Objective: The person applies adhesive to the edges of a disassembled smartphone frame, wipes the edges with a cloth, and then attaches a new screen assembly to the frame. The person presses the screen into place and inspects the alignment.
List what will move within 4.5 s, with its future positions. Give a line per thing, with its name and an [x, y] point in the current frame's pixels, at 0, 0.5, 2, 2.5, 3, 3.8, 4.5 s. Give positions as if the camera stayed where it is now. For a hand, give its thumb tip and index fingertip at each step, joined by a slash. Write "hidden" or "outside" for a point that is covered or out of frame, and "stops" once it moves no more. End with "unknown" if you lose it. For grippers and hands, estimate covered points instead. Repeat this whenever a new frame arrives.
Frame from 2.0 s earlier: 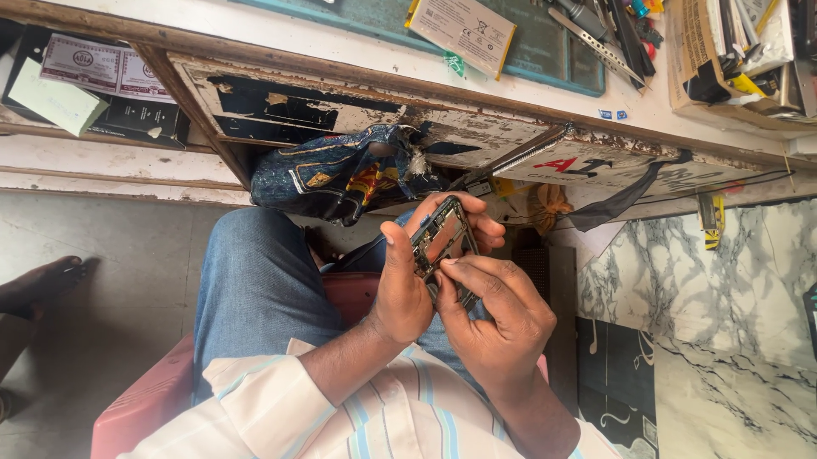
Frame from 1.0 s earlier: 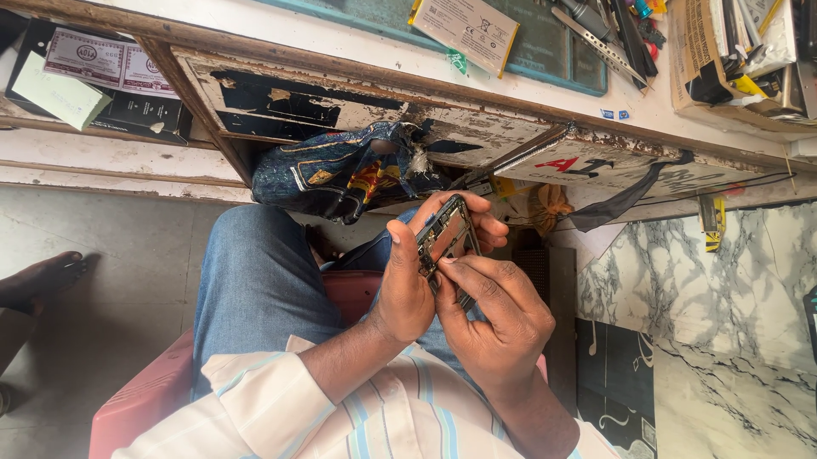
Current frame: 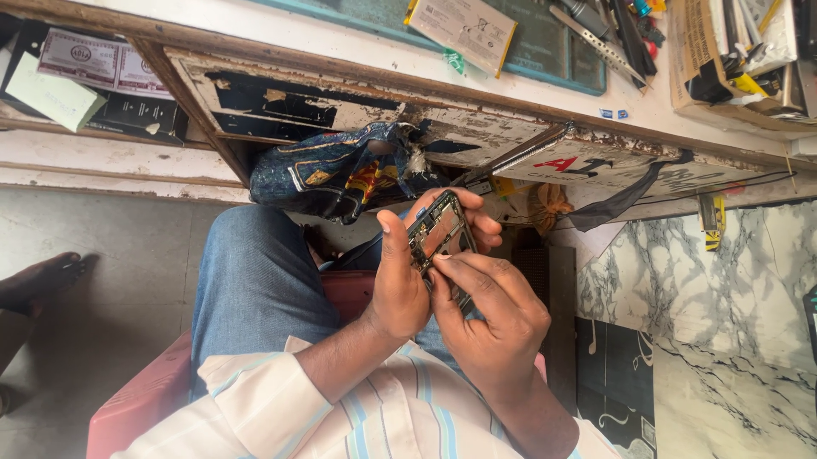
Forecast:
disassembled smartphone frame: [444, 247] [443, 247] [435, 245] [427, 262] [448, 267] [497, 225] [476, 224]
left hand: [374, 215]/[476, 207] [377, 219]/[476, 204] [358, 203]/[462, 203] [361, 171]/[465, 197] [342, 174]/[449, 166] [470, 277]/[474, 250] [457, 229]/[463, 230]
right hand: [436, 276]/[443, 255] [437, 277]/[443, 256] [433, 270]/[435, 244] [460, 291]/[449, 270] [466, 294]/[454, 280] [497, 259]/[491, 242] [470, 264]/[468, 247]

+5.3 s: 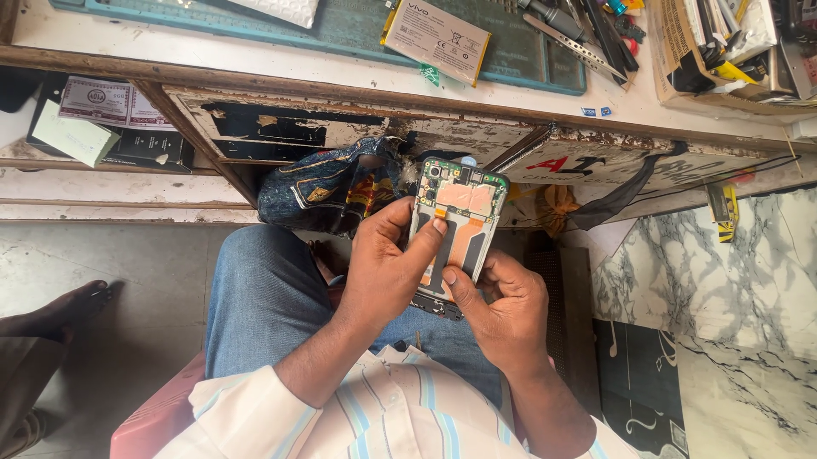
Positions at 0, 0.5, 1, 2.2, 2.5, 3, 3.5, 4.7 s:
disassembled smartphone frame: [453, 237] [448, 241] [448, 241] [426, 254] [416, 255] [425, 255] [420, 254] [427, 272]
left hand: [439, 222]/[449, 222] [433, 221]/[444, 219] [435, 221]/[443, 221] [414, 238]/[419, 220] [403, 234]/[411, 219] [410, 247]/[418, 235] [407, 250]/[412, 228] [416, 260]/[424, 248]
right hand: [450, 277]/[447, 263] [444, 280]/[442, 266] [443, 281]/[441, 266] [439, 281]/[432, 269] [431, 280]/[424, 268] [417, 276]/[418, 263] [412, 274]/[414, 265] [429, 257]/[454, 188]

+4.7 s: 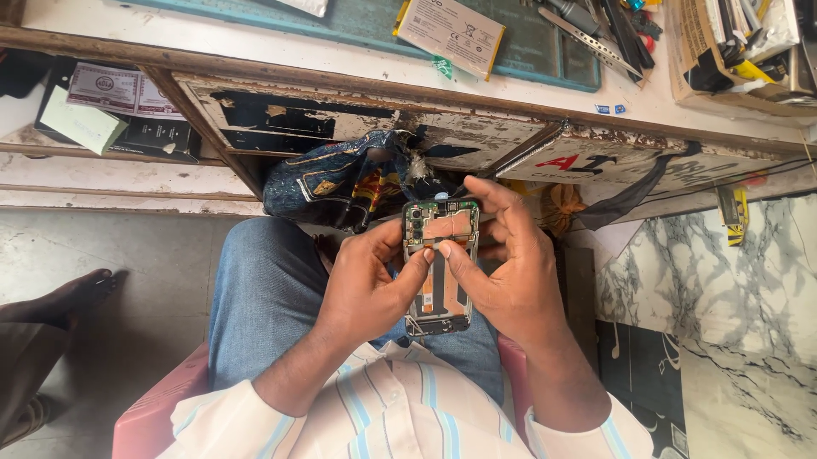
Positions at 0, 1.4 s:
disassembled smartphone frame: [439, 265] [405, 229]
white Vivo phone battery: [449, 36] [448, 239]
left hand: [428, 253]/[436, 241] [391, 225]/[398, 210]
right hand: [442, 250]/[469, 181] [450, 249]/[457, 227]

